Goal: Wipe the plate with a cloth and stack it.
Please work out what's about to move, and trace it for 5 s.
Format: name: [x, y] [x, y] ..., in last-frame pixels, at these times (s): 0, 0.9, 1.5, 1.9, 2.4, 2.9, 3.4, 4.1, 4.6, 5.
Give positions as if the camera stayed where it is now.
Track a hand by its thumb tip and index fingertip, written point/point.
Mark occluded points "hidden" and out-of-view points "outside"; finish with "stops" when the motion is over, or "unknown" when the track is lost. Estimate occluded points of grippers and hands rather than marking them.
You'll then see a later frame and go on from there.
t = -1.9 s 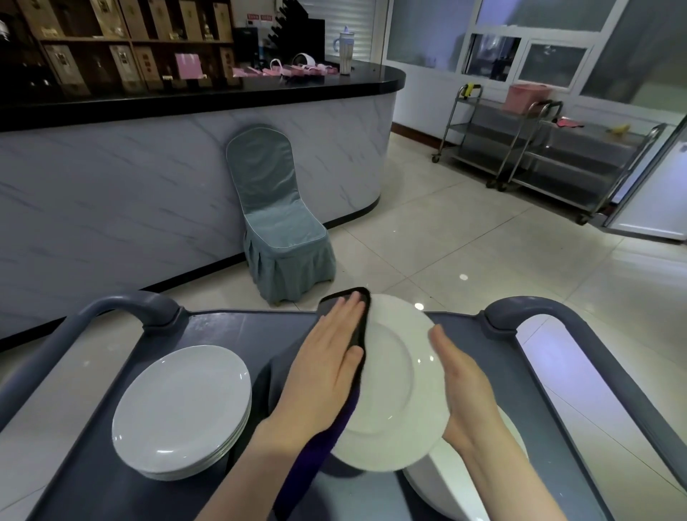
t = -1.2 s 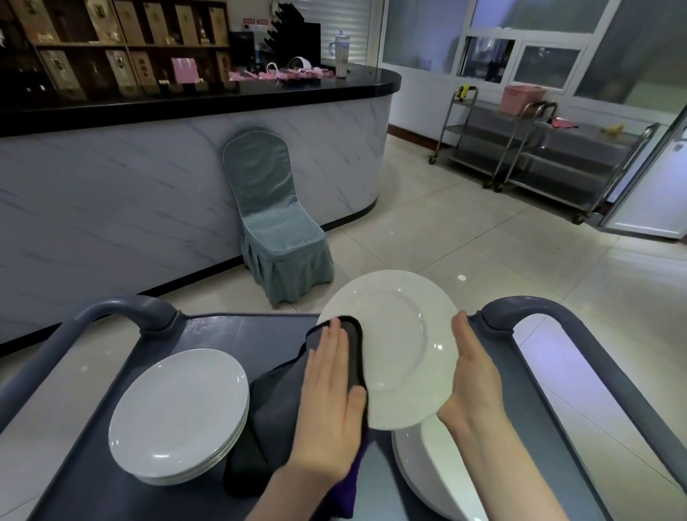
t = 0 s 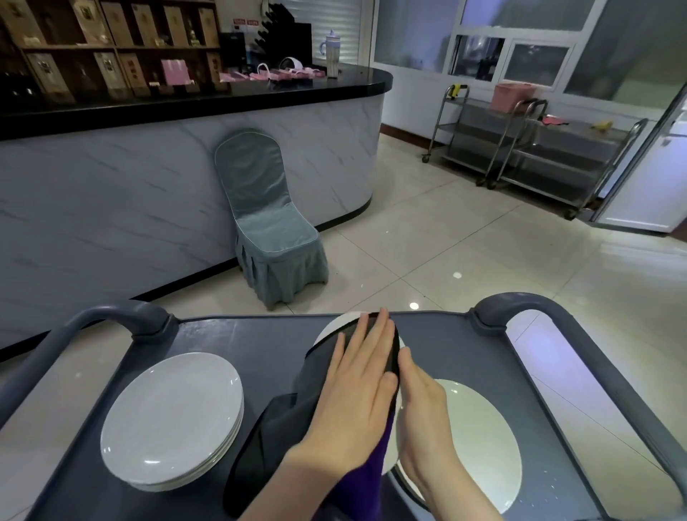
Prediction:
white round plate: [360, 387] [369, 395] [378, 393] [384, 379] [352, 373] [236, 385] [181, 410] [172, 415] stops
dark gray and purple cloth: [311, 424] [305, 424] [309, 431] [314, 431] [286, 464] stops
left hand: [384, 373]/[392, 319] [379, 399]/[388, 337] [365, 359]/[366, 313] [393, 391]/[397, 339] [283, 367]/[287, 349] [190, 383]/[188, 357] [130, 422]/[122, 399] [106, 431]/[105, 411] [160, 415]/[156, 389] [331, 433]/[327, 408]
right hand: [399, 346]/[375, 339] [418, 349]/[387, 350] [419, 346]/[389, 348] [434, 344]/[405, 344] [361, 354]/[353, 370] [210, 421]/[205, 393] [242, 399]/[230, 373] [233, 395]/[227, 369] [259, 390]/[258, 372] [383, 424]/[379, 407]

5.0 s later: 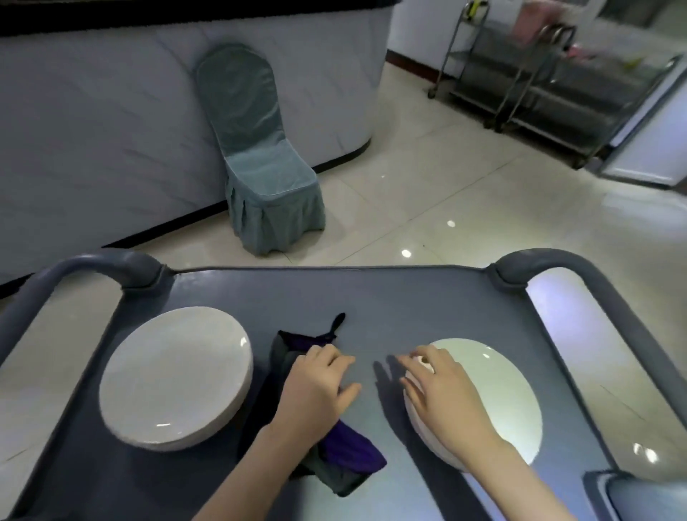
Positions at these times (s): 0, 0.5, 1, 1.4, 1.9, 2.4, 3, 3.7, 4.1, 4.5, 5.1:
white round plate: [476, 404] [476, 404] [465, 404] [407, 388] [401, 398] [391, 389] [399, 360] [400, 363] [403, 362] [400, 372] [395, 387]
dark gray and purple cloth: [311, 419] [311, 419] [311, 419] [311, 419] [308, 416] [322, 402] [344, 401] [368, 374] [354, 403] [357, 381] [355, 374]
left hand: [353, 396]/[349, 370] [413, 427]/[403, 387] [406, 408]/[411, 378] [334, 392]/[353, 373] [306, 395]/[303, 384] [335, 369]/[332, 361] [370, 421]/[362, 370] [421, 413]/[422, 372] [382, 375]/[365, 320] [426, 364]/[421, 310] [422, 386]/[429, 336]
right hand: [408, 387]/[403, 369] [509, 422]/[524, 390] [503, 405]/[510, 388] [464, 355]/[458, 349] [450, 366]/[443, 387] [439, 353]/[451, 382] [453, 337]/[468, 371] [446, 339]/[440, 365] [462, 326]/[451, 353] [447, 338]/[414, 350] [452, 341]/[422, 357]

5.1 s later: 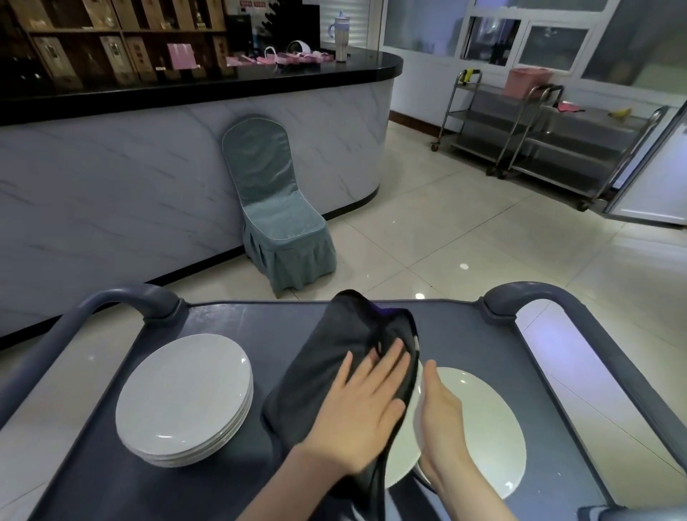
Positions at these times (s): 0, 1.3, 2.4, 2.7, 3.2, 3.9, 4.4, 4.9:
white round plate: [376, 406] [387, 395] [398, 427] [388, 400] [373, 367] [381, 397] [381, 398] [383, 407]
dark gray and purple cloth: [338, 392] [343, 394] [319, 433] [309, 429] [312, 429] [305, 423] [303, 429] [305, 423]
left hand: [396, 400]/[403, 355] [412, 375]/[410, 327] [376, 360]/[363, 365] [338, 343]/[336, 354] [314, 339]/[323, 360] [325, 342]/[322, 362] [326, 345]/[329, 358] [349, 337]/[345, 347]
right hand: [424, 360]/[398, 376] [433, 350]/[412, 373] [391, 348]/[398, 377] [419, 337]/[421, 365] [430, 337]/[435, 372] [413, 335]/[415, 364] [404, 331]/[420, 360] [392, 332]/[407, 360]

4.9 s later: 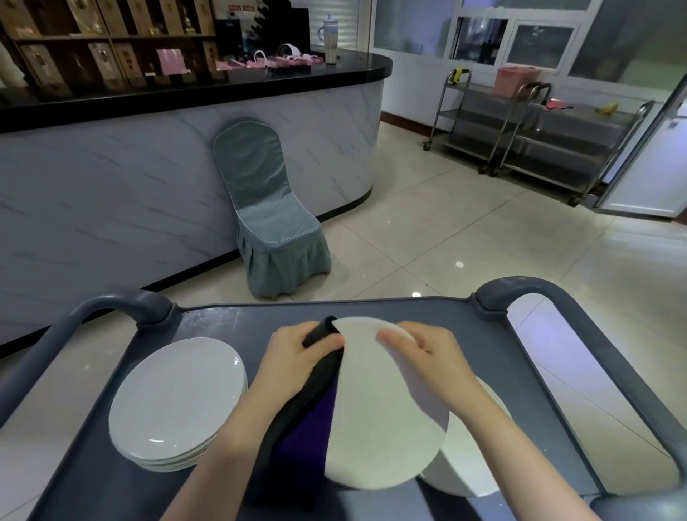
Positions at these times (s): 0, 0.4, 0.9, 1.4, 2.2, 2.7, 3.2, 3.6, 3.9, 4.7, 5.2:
white round plate: [375, 403] [348, 358] [366, 379] [370, 399] [360, 341] [365, 394] [346, 352] [369, 382] [353, 338] [353, 338] [363, 338]
dark gray and purple cloth: [297, 421] [301, 423] [295, 426] [293, 425] [323, 424] [295, 390] [302, 419] [294, 387] [342, 425] [294, 413] [311, 323]
left hand: [340, 335]/[336, 346] [289, 319]/[296, 340] [307, 335]/[311, 350] [325, 341]/[322, 356] [299, 328]/[310, 349] [340, 332]/[332, 343] [286, 323]/[296, 342] [330, 321]/[328, 335] [301, 340]/[313, 347] [286, 307]/[301, 317] [354, 316]/[336, 280]
right hand: [382, 329]/[397, 356] [404, 323]/[401, 338] [393, 318]/[418, 348] [384, 330]/[419, 356] [424, 321]/[408, 342] [361, 327]/[383, 349] [399, 324]/[390, 326] [374, 307]/[405, 333] [417, 331]/[399, 327] [364, 388]/[344, 356] [364, 304]/[351, 341]

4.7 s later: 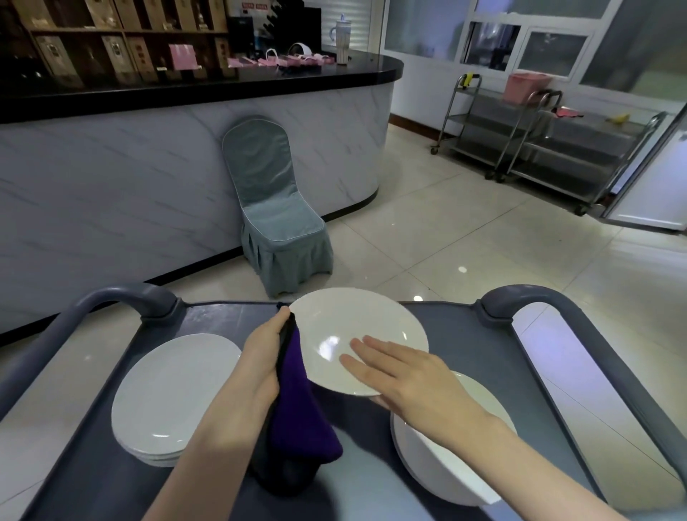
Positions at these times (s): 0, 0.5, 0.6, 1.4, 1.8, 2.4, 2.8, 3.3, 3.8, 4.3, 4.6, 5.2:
white round plate: [359, 341] [371, 341] [375, 337] [368, 375] [370, 384] [373, 388] [392, 355] [391, 347] [392, 347] [386, 381] [380, 359] [372, 385]
dark gray and purple cloth: [297, 414] [318, 324] [338, 321] [334, 340] [339, 362] [325, 363] [296, 388] [301, 399] [319, 401] [338, 390] [337, 404] [333, 404]
left hand: [292, 306]/[307, 317] [361, 319]/[346, 282] [386, 350]/[376, 304] [370, 335]/[359, 293] [369, 332]/[365, 293] [364, 344]/[371, 308] [333, 373]/[332, 336] [331, 385]/[331, 339] [370, 422]/[378, 373] [378, 359]/[383, 315] [386, 395]/[388, 340] [354, 340]/[353, 304]
right hand: [368, 391]/[350, 358] [374, 307]/[359, 343] [390, 295]/[363, 318] [387, 316]/[366, 351] [378, 332]/[365, 360] [392, 330]/[376, 349] [453, 314]/[422, 311] [452, 312]/[418, 307] [441, 315]/[420, 320] [397, 339]/[375, 336] [400, 332]/[380, 354] [378, 348]/[364, 373]

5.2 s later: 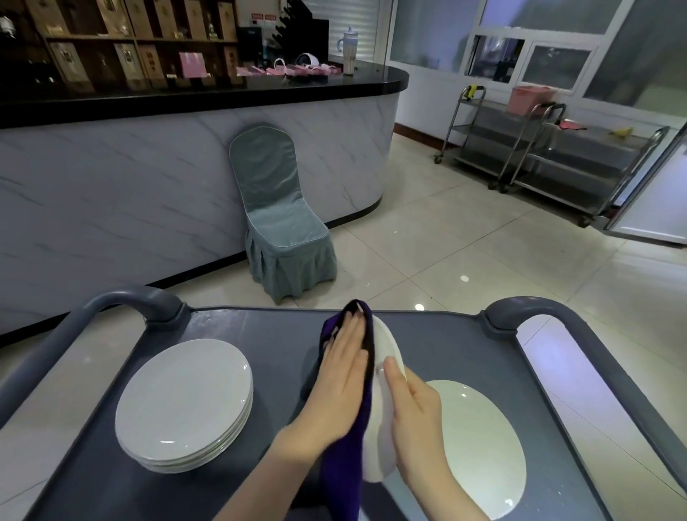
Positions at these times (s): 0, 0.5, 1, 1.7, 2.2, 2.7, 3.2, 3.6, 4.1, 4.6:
white round plate: [378, 395] [388, 384] [394, 382] [389, 379] [288, 379] [211, 393] [187, 398] [188, 398] [181, 400] [181, 400]
dark gray and purple cloth: [338, 414] [334, 418] [332, 418] [327, 446] [307, 443] stops
left hand: [360, 350]/[360, 313] [378, 383]/[381, 344] [376, 365]/[374, 329] [344, 383]/[351, 393] [242, 364]/[233, 349] [150, 401]/[143, 376] [126, 407]/[126, 382] [130, 405]/[120, 383] [241, 385]/[247, 375] [415, 436]/[405, 402]
right hand: [385, 358]/[370, 384] [415, 344]/[388, 356] [419, 339]/[409, 368] [403, 341]/[417, 382] [252, 438]/[243, 394] [266, 383]/[254, 361] [243, 390]/[233, 362] [243, 387]/[239, 360] [305, 386]/[302, 372] [497, 470]/[496, 435]

